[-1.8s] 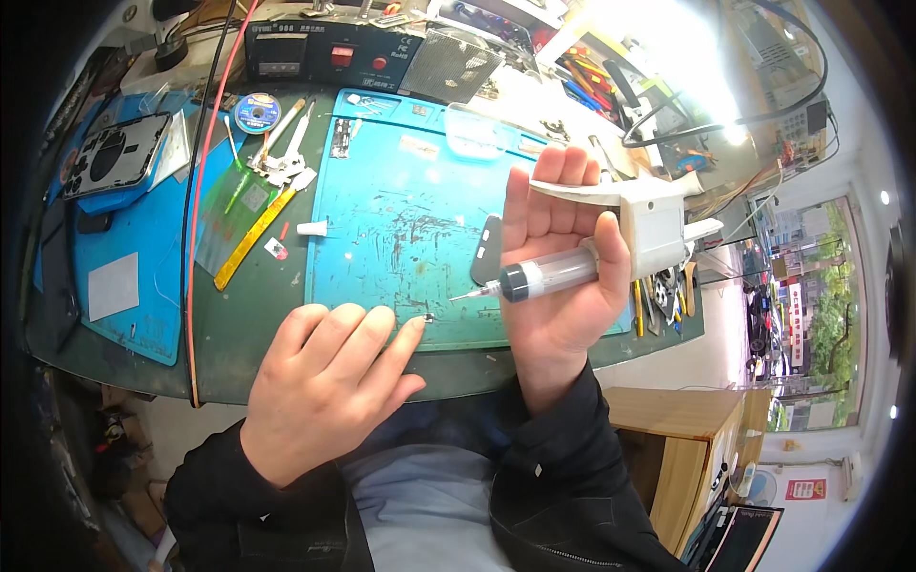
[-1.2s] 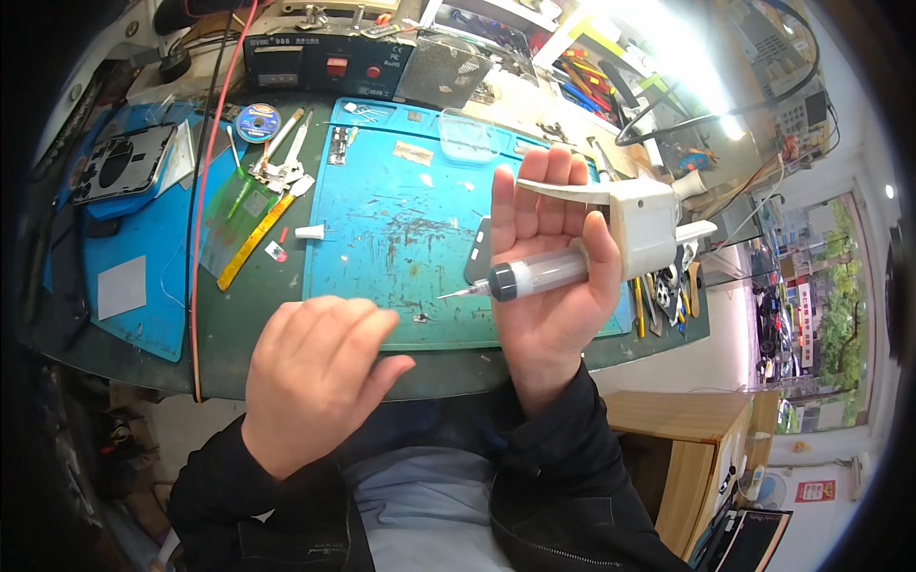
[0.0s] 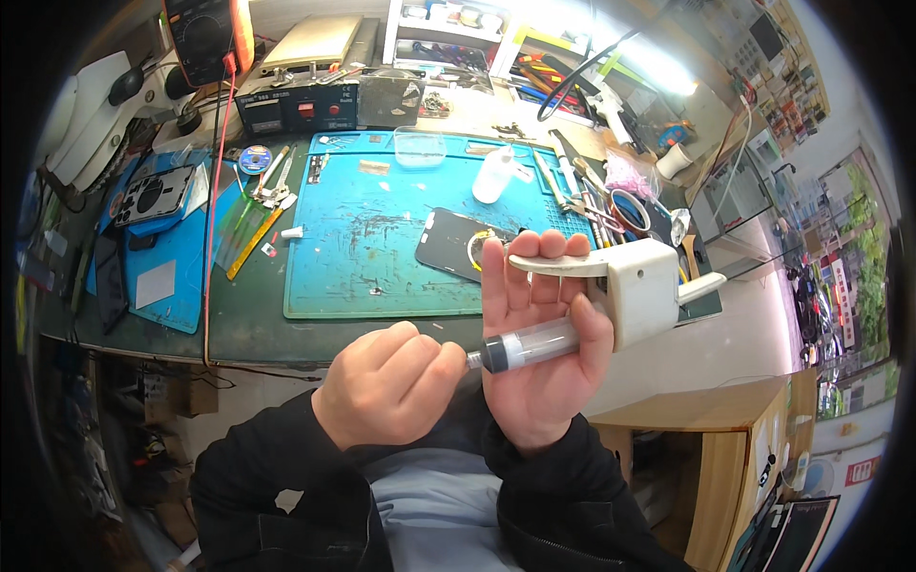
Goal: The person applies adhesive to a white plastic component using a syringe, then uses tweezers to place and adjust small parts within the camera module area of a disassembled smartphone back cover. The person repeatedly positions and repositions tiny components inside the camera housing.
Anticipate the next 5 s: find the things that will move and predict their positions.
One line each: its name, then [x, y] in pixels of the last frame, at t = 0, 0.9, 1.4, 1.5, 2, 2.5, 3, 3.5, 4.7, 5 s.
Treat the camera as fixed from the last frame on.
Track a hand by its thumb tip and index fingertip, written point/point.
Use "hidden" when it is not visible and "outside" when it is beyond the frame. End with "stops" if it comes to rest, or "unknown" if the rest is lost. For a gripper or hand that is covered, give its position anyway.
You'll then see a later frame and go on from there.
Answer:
white glue dispenser gun with syringe: [618, 300] [659, 340] [663, 301] [665, 300] [670, 308] [679, 323] [683, 336] [663, 321] [677, 379] [670, 399]
pink dispensing needle tip: [465, 362] [498, 391] [519, 390] [522, 389] [506, 399] [490, 402] [509, 383] [515, 378] [524, 421] [525, 426]
left hand: [440, 359]/[448, 353] [485, 377]/[456, 422] [505, 369]/[500, 418] [513, 386]/[523, 406] [502, 399]/[527, 400] [487, 398]/[513, 398] [497, 389]/[519, 381] [497, 380]/[507, 372] [506, 436]/[515, 431] [501, 427]/[522, 416]
right hand: [587, 313]/[582, 237] [615, 371]/[638, 298] [657, 319]/[667, 262] [656, 314]/[663, 256] [656, 330]/[662, 262] [647, 351]/[661, 276] [634, 360]/[657, 283] [602, 346]/[614, 268] [614, 420]/[642, 322] [609, 430]/[650, 337]

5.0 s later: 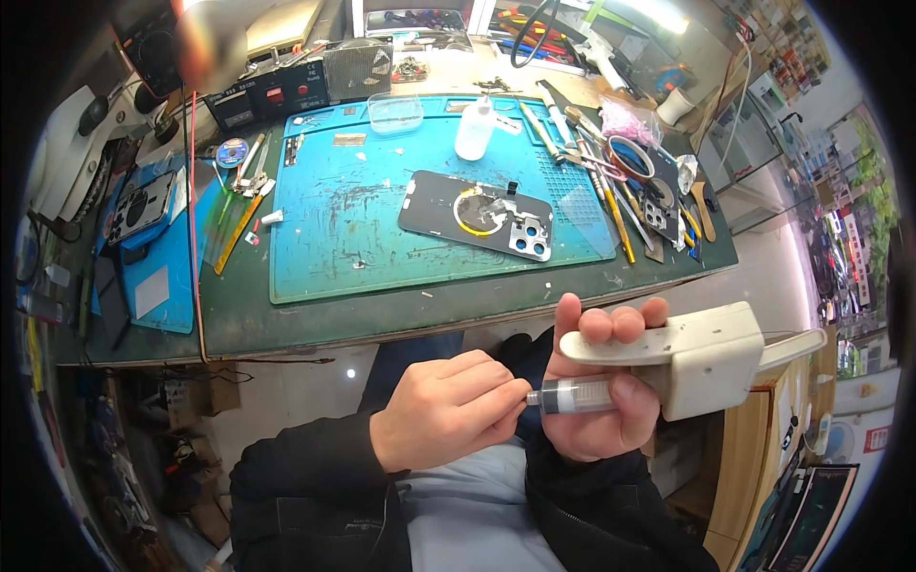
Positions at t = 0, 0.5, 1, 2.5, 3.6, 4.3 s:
white glue dispenser gun with syringe: [684, 366] [532, 246] [311, 163] [298, 169] [299, 165] [312, 163]
pink dispensing needle tip: [525, 399] [427, 281] [313, 243] [318, 247] stops
left hand: [504, 399]/[524, 386] [343, 317]/[341, 288] [380, 333]/[360, 282] [374, 326]/[363, 283] unknown
right hand: [616, 401]/[657, 293] [563, 286]/[561, 195] [358, 199]/[357, 190] [364, 169]/[355, 187] [366, 168]/[354, 189] [370, 168]/[361, 186]

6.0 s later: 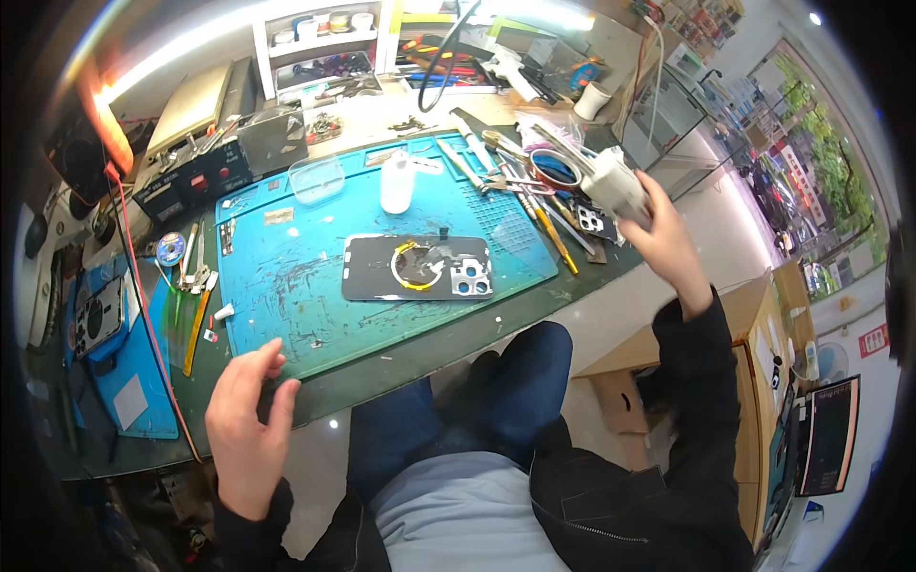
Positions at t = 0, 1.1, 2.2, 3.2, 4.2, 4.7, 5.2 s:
white glue dispenser gun with syringe: [608, 182] [571, 130] stops
metal tweezers with yellow band: hidden hidden hidden hidden hidden [526, 147] [438, 314]
roll of tape: [555, 167] [555, 167] [555, 167] [578, 163] [570, 146] stops
left hand: [287, 386]/[278, 347] [280, 357]/[278, 345] [154, 396]/[143, 365] [175, 371]/[171, 349] [179, 369]/[176, 349] [237, 374]/[235, 357] [299, 361]/[298, 343]
right hand: [618, 217]/[634, 173] [599, 225]/[598, 215] [520, 146]/[522, 139] [569, 199]/[564, 172] [545, 178]/[546, 178] [553, 156]/[558, 152] [442, 317]/[444, 307]

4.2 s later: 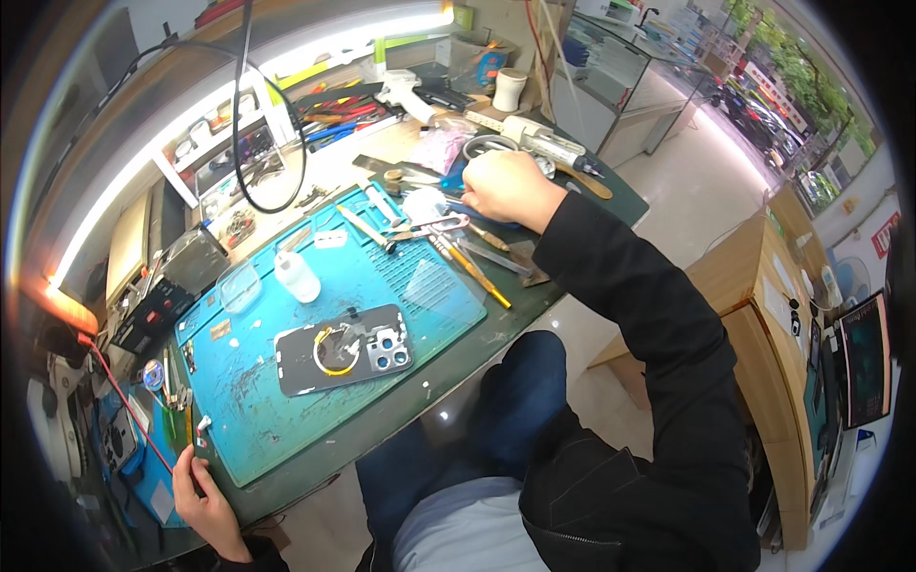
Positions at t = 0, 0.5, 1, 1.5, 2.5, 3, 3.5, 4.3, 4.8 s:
metal tweezers with yellow band: hidden [444, 169] [352, 402] [333, 413] [329, 416] [358, 436] [480, 372] [464, 356] [460, 354]
tiny phone component: [274, 437] [274, 437] [274, 437] [274, 437] [275, 440] [295, 444] [403, 356] [390, 352] [391, 355]
left hand: [191, 466]/[184, 451] [231, 466]/[224, 454] [274, 447]/[267, 434] [277, 446]/[270, 437] [275, 447]/[272, 441] [265, 447]/[261, 441] [276, 445]/[273, 430] [340, 391]/[337, 365] [347, 400]/[343, 375]
right hand: [472, 197]/[476, 195] [474, 170]/[481, 162] [358, 403]/[352, 396] [301, 422]/[304, 424] [300, 430]/[299, 431] [327, 457]/[311, 443] [461, 376]/[440, 368] [453, 365]/[427, 355] [450, 367]/[428, 357]

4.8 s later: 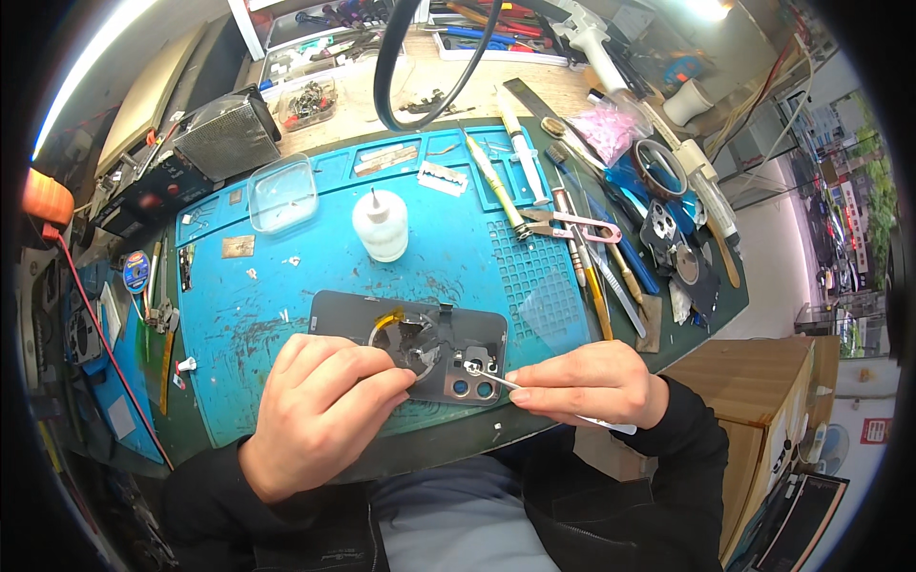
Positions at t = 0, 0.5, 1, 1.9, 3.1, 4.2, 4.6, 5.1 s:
metal tweezers with yellow band: [552, 400] [551, 399] [551, 398] [535, 428] [520, 428] [547, 399] stops
tiny phone component: [472, 368] [469, 367] [468, 366] [450, 397] [439, 396] [465, 355] stops
right hand: [530, 403]/[518, 393] [529, 404]/[518, 392] [531, 402]/[516, 391] [521, 428]/[501, 425] [512, 427]/[488, 422] [525, 395]/[511, 385] stops

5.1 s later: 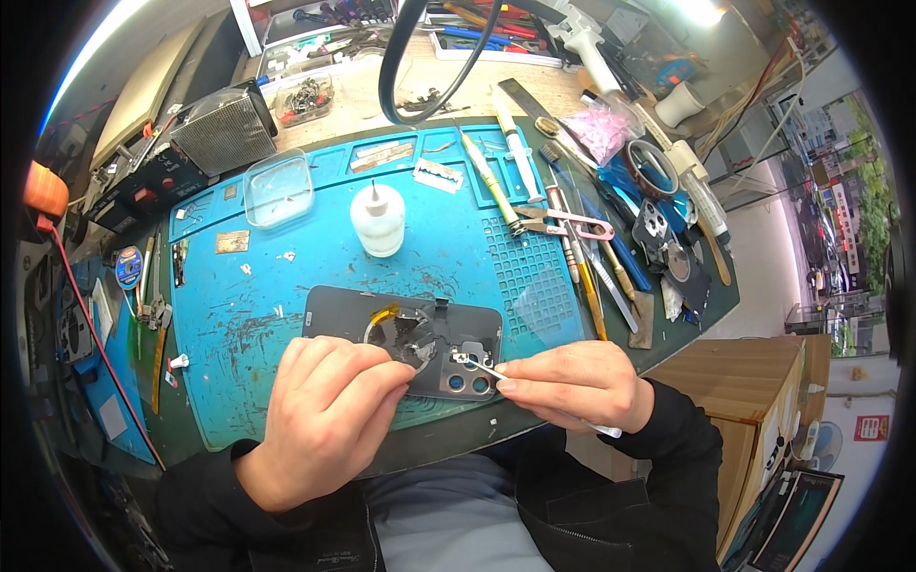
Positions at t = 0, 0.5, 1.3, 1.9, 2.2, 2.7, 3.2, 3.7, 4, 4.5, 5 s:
metal tweezers with yellow band: [541, 395] [540, 400] [522, 388] [514, 390] [542, 393] [540, 390] [567, 371] [556, 389] [556, 374] stops
tiny phone component: [459, 357] [460, 363] [425, 384] [414, 382] [430, 388] [439, 394] [462, 356] [468, 364] [461, 359] stops
left hand: [390, 386]/[403, 374] [396, 391]/[405, 372] [417, 409]/[408, 362] [408, 391]/[400, 368] [412, 395]/[423, 370] [419, 402]/[436, 381] [399, 380]/[425, 348] [406, 390]/[428, 363] [411, 394]/[425, 366] [410, 401]/[425, 367] [428, 417]/[433, 370]
right hand: [519, 394]/[508, 382] [519, 399]/[508, 388] [530, 380]/[478, 368] [516, 382]/[467, 368] [529, 395]/[483, 372] [525, 390]/[480, 375] [550, 384]/[521, 361] [529, 396]/[510, 388] [526, 389]/[507, 380] [523, 388]/[500, 373] [526, 386]/[504, 372]

